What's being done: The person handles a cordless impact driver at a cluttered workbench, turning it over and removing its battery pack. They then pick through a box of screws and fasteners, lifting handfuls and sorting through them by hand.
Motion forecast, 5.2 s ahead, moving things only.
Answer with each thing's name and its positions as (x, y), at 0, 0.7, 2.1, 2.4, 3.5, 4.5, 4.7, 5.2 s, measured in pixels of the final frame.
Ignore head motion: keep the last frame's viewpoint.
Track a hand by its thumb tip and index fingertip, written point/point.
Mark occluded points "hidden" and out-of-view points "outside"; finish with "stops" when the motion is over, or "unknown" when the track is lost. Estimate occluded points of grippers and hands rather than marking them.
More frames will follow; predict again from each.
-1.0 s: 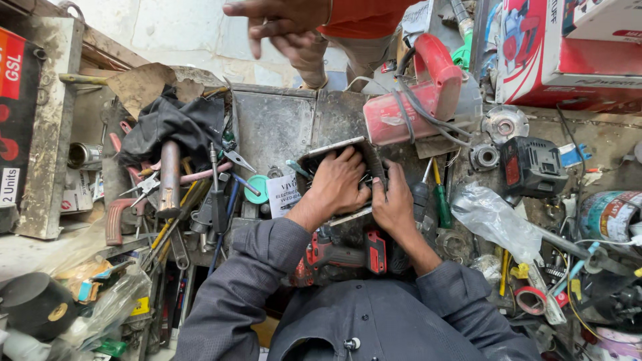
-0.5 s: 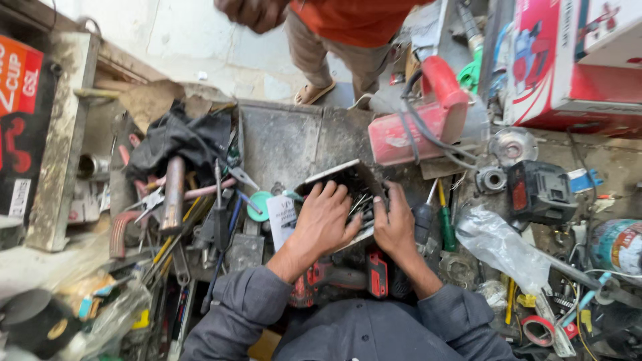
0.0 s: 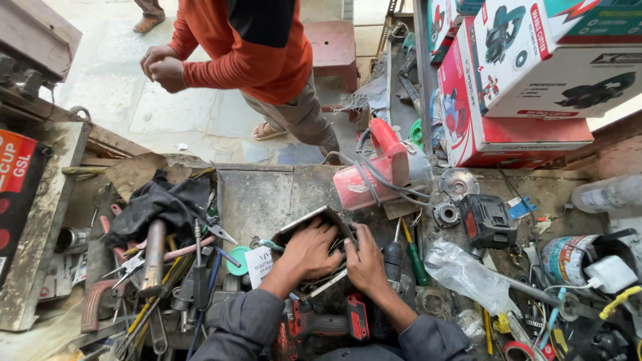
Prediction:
left hand: (338, 252)/(331, 235) (342, 247)/(336, 227) (342, 263)/(349, 238) (342, 266)/(349, 247) (327, 299)/(330, 274) (328, 300)/(329, 276) (328, 299)/(330, 274) (331, 286)/(330, 256)
right hand: (349, 239)/(350, 224) (348, 231)/(349, 214) (356, 240)/(354, 226) (357, 242)/(355, 227) (356, 256)/(357, 241) (335, 266)/(334, 256) (331, 262)/(330, 252) (366, 271)/(384, 243)

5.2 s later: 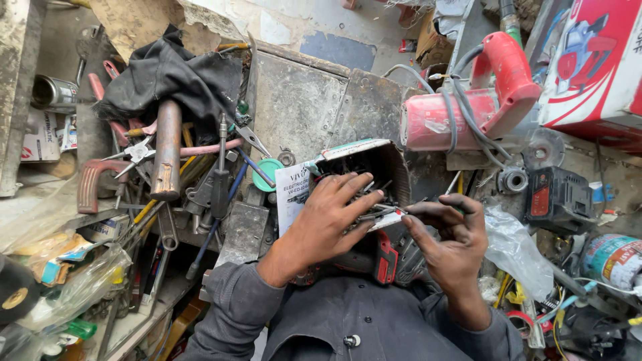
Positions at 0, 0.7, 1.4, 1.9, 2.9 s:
small dark screw: (403, 212) (397, 244) (397, 258) (408, 240) (404, 229)
left hand: (367, 226)/(379, 195) (385, 252)/(390, 242) (375, 193)/(377, 178) stops
right hand: (409, 219)/(442, 195) (401, 252)/(454, 222) (402, 265)/(426, 230) (408, 247)/(436, 219) (408, 233)/(427, 202)

